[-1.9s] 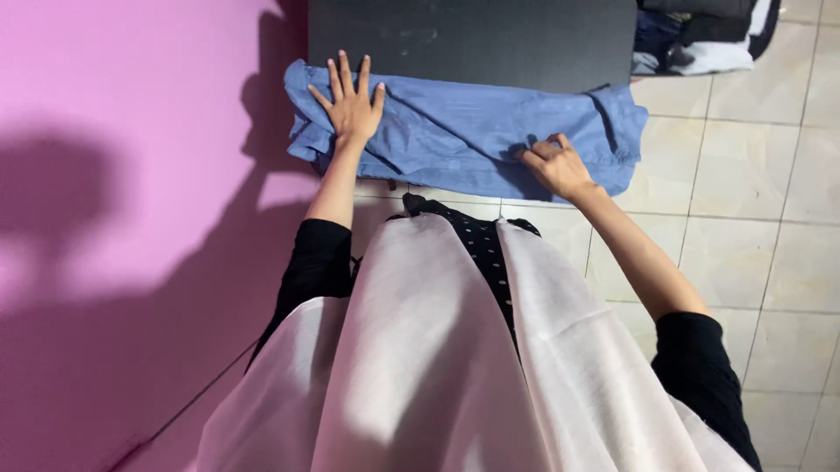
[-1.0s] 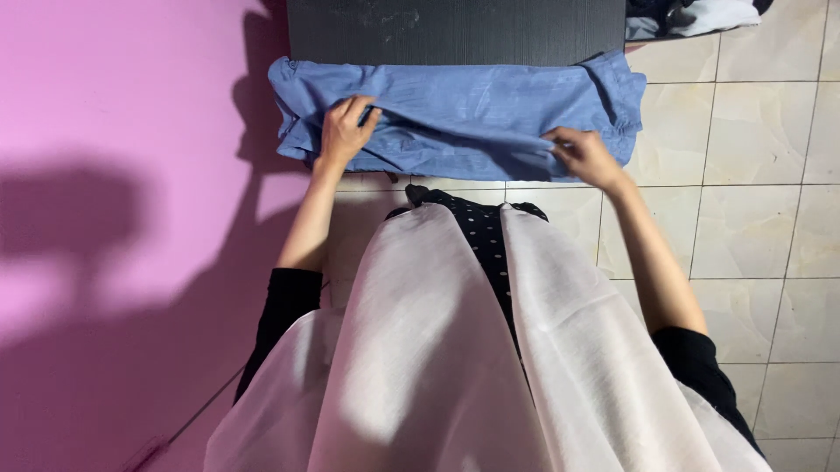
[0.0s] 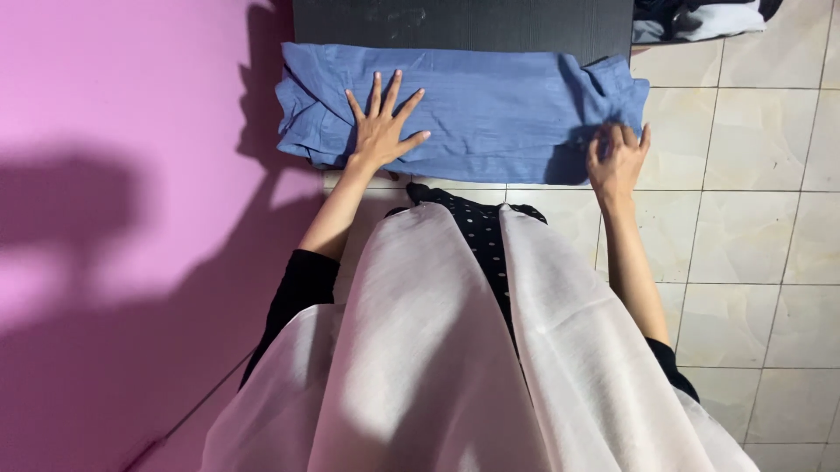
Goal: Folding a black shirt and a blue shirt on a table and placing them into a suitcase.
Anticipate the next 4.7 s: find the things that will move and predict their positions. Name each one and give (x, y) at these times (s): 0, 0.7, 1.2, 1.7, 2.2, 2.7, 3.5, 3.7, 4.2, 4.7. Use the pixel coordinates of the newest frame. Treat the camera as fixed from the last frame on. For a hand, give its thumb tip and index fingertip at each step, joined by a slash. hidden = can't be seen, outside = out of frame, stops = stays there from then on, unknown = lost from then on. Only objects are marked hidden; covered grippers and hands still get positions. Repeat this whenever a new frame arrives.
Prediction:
blue shirt: (462, 113) (475, 118) (474, 115) (476, 117) (475, 116) (477, 105) (465, 107) (461, 103) (417, 101) (416, 106)
left hand: (430, 138)/(422, 93) (457, 114)/(440, 66) (411, 124)/(384, 78) (411, 124)/(385, 78) (408, 125)/(382, 81) (409, 115)/(381, 71) (409, 131)/(385, 94) stops
right hand: (596, 141)/(599, 130) (582, 120)/(600, 88) (567, 98)/(585, 66) (616, 94)/(623, 68) (565, 106)/(583, 76) (569, 99)/(584, 66) (589, 110)/(593, 91) (581, 106)/(578, 85) (441, 139)/(439, 96) (468, 119)/(478, 81)

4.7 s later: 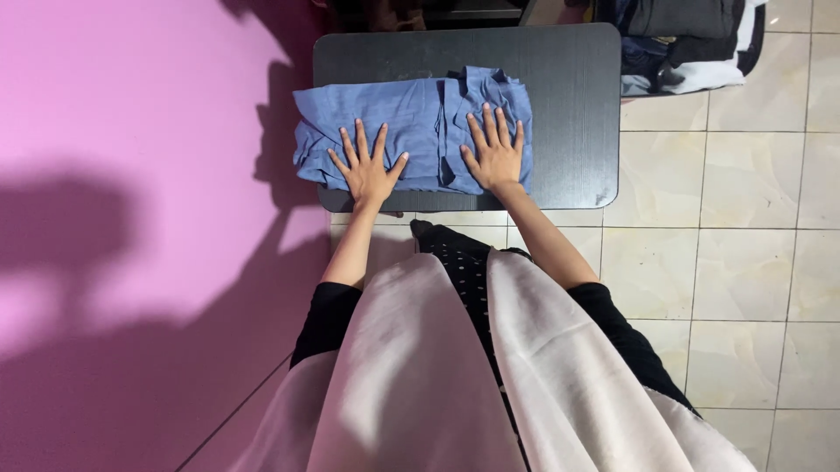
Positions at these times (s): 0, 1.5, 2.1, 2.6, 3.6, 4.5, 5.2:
blue shirt: (413, 135) (430, 132) (482, 122) (471, 122) (513, 130) (498, 139) (490, 125)
left hand: (406, 156)/(384, 124) (407, 162)/(394, 132) (413, 164)/(406, 136) (407, 162)/(399, 135) stops
right hand: (462, 146)/(469, 112) (519, 147)/(511, 126) (519, 142)/(510, 125) (490, 139)/(496, 108) (593, 122)/(603, 92) (473, 145)/(469, 116) (455, 159)/(448, 127)

